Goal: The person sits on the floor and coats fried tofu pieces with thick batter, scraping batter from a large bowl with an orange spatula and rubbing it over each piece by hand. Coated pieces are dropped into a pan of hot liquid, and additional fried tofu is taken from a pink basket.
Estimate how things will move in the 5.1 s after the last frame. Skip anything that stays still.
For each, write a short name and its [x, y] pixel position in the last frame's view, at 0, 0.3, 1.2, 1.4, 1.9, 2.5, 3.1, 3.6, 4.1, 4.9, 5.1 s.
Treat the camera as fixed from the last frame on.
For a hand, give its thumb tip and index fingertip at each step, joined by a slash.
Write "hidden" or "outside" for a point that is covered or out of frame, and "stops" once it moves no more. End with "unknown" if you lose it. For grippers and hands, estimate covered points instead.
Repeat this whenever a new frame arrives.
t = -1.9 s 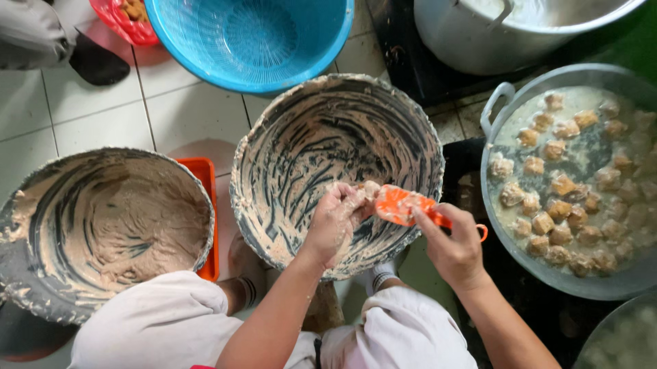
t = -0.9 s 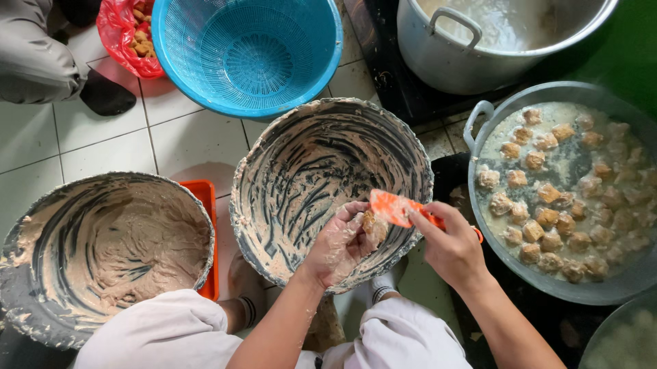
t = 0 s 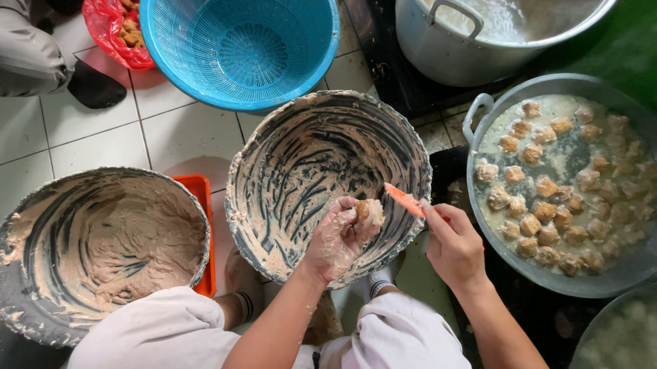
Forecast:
orange plastic spatula: [408, 202] [438, 230] [426, 227] [432, 237] [434, 234] [205, 164] [88, 331] [110, 364] hidden hidden hidden
batter-coated fried tofu piece: [370, 212] [400, 191] hidden hidden hidden hidden hidden hidden hidden hidden hidden
left hand: [350, 212]/[353, 205] [391, 186]/[396, 182] [426, 229]/[437, 231] [394, 195]/[406, 196] [363, 233]/[354, 225] [248, 164]/[248, 165] [121, 311]/[88, 308] [139, 300]/[113, 308] [197, 180]/[180, 161] [302, 216]/[295, 185] [269, 198]/[261, 165]
right hand: [433, 223]/[424, 207] [439, 255]/[441, 241] [428, 249]/[430, 246] [437, 252]/[439, 247] [432, 241]/[434, 227] [580, 318]/[637, 304] unknown

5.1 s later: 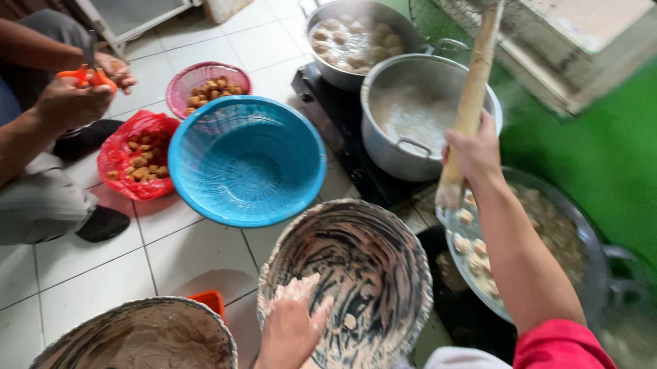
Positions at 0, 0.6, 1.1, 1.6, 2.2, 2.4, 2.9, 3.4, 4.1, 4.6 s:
wire skimmer with bamboo handle: [476, 77] [360, 94] [356, 69] [354, 67] [325, 137] [301, 170] [328, 121] [352, 89] [359, 64] [359, 58]
batch of boiled meatballs: hidden hidden hidden hidden [317, 88] [291, 138] [264, 183] stops
left hand: [328, 303]/[314, 277] [262, 236]/[248, 212] [279, 273]/[264, 250] [287, 285]/[270, 261] [300, 298]/[282, 272] [300, 304]/[284, 275] [278, 287]/[261, 259] [282, 275]/[267, 252] [287, 283]/[271, 259] [282, 292]/[265, 267]
right hand: [446, 132]/[467, 106] [349, 78]/[360, 64] [345, 53]/[342, 60] [349, 58]/[347, 60] [353, 160]/[347, 162] [324, 208]/[322, 197] [344, 174]/[344, 134] [353, 62]/[356, 46] [352, 53]/[344, 59] [353, 46]/[356, 55]

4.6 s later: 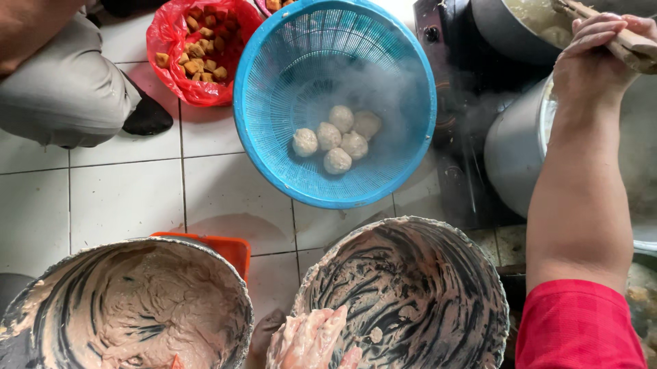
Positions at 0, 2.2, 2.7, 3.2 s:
wire skimmer with bamboo handle: [614, 35] hidden hidden outside
left hand: [339, 348]/[327, 306] [349, 338]/[340, 302] [360, 340]/[351, 302] [374, 364]/[364, 324]

